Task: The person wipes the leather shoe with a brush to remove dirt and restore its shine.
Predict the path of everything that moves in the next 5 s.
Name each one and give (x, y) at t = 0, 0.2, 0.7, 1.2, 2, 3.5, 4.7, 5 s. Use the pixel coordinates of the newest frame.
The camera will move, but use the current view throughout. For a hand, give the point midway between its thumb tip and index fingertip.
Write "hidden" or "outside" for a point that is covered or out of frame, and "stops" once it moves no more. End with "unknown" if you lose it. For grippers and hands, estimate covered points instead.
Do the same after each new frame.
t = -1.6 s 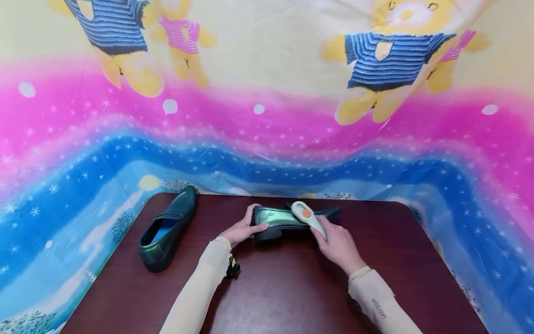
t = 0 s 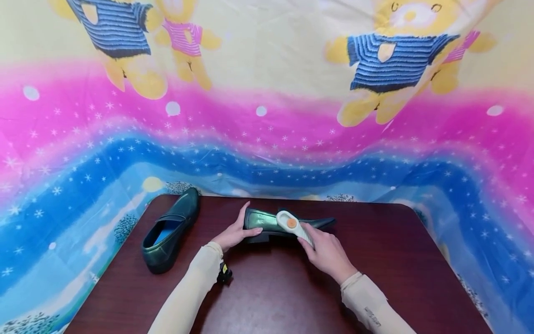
white shoe brush with orange dot: (294, 225) (309, 227) (319, 223) (305, 232) (304, 227) (324, 227) (337, 217) (322, 224)
right hand: (302, 233) (316, 233) (325, 232) (315, 239) (313, 233) (332, 232) (343, 223) (331, 228)

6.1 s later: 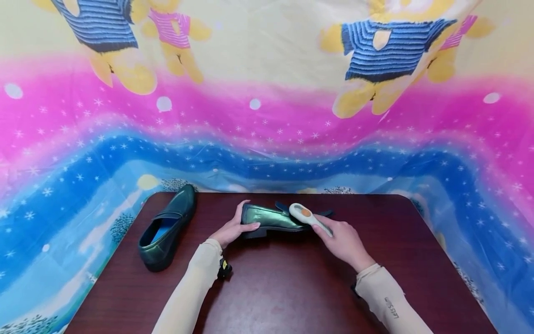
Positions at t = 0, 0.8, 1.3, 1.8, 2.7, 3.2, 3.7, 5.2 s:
dark green leather loafer: (284, 220) (284, 222) (286, 224) (290, 228) stops
white shoe brush with orange dot: (309, 217) (341, 209) (322, 213) (316, 223) (332, 222) (315, 223) (330, 220) (331, 218)
left hand: (257, 211) (258, 215) (262, 219) (272, 224) stops
right hand: (319, 220) (348, 215) (331, 219) (323, 234) (337, 233) (323, 233) (336, 229) (340, 227)

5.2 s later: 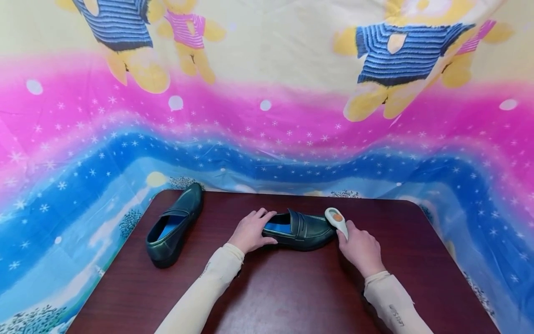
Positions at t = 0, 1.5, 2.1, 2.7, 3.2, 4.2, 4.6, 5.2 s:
dark green leather loafer: (296, 230) (295, 230) (295, 230) (295, 230) (295, 230) (296, 230) (296, 231) (297, 210)
white shoe brush with orange dot: (338, 222) (336, 213) (312, 212) (332, 211) (305, 206) (336, 211) (335, 212) (338, 202)
left hand: (280, 228) (280, 228) (280, 228) (280, 228) (280, 228) (280, 225) (263, 216) (267, 206)
right hand: (347, 231) (340, 216) (319, 212) (336, 212) (311, 207) (343, 212) (340, 213) (343, 203)

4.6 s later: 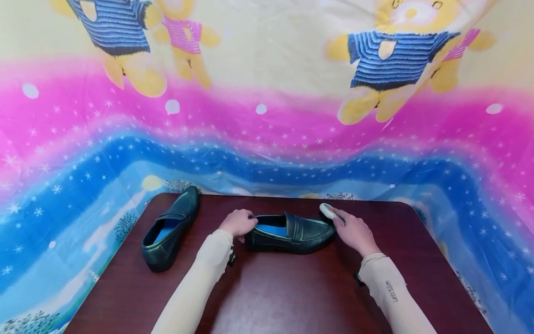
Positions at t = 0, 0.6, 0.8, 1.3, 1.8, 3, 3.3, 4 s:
dark green leather loafer: (292, 233) (294, 213) (293, 219) (292, 230) (294, 231) (294, 222) stops
white shoe brush with orange dot: (330, 213) (333, 203) (332, 203) (328, 208) (323, 210) (296, 215) (311, 213) (310, 216)
left hand: (259, 218) (263, 209) (264, 217) (260, 225) (269, 226) (259, 209) (261, 209) (263, 215)
right hand: (336, 215) (339, 205) (337, 205) (333, 210) (328, 213) (302, 220) (314, 218) (312, 222)

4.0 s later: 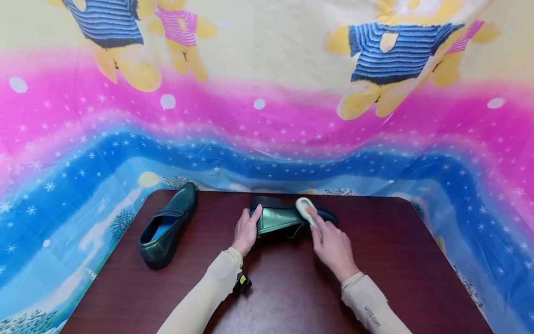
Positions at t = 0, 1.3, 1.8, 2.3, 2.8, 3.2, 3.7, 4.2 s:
white shoe brush with orange dot: (309, 212) (290, 219) (290, 220) (294, 214) (317, 210) (322, 210) (307, 210) (329, 209)
right hand: (311, 219) (295, 227) (295, 228) (299, 221) (321, 216) (325, 215) (313, 217) (334, 214)

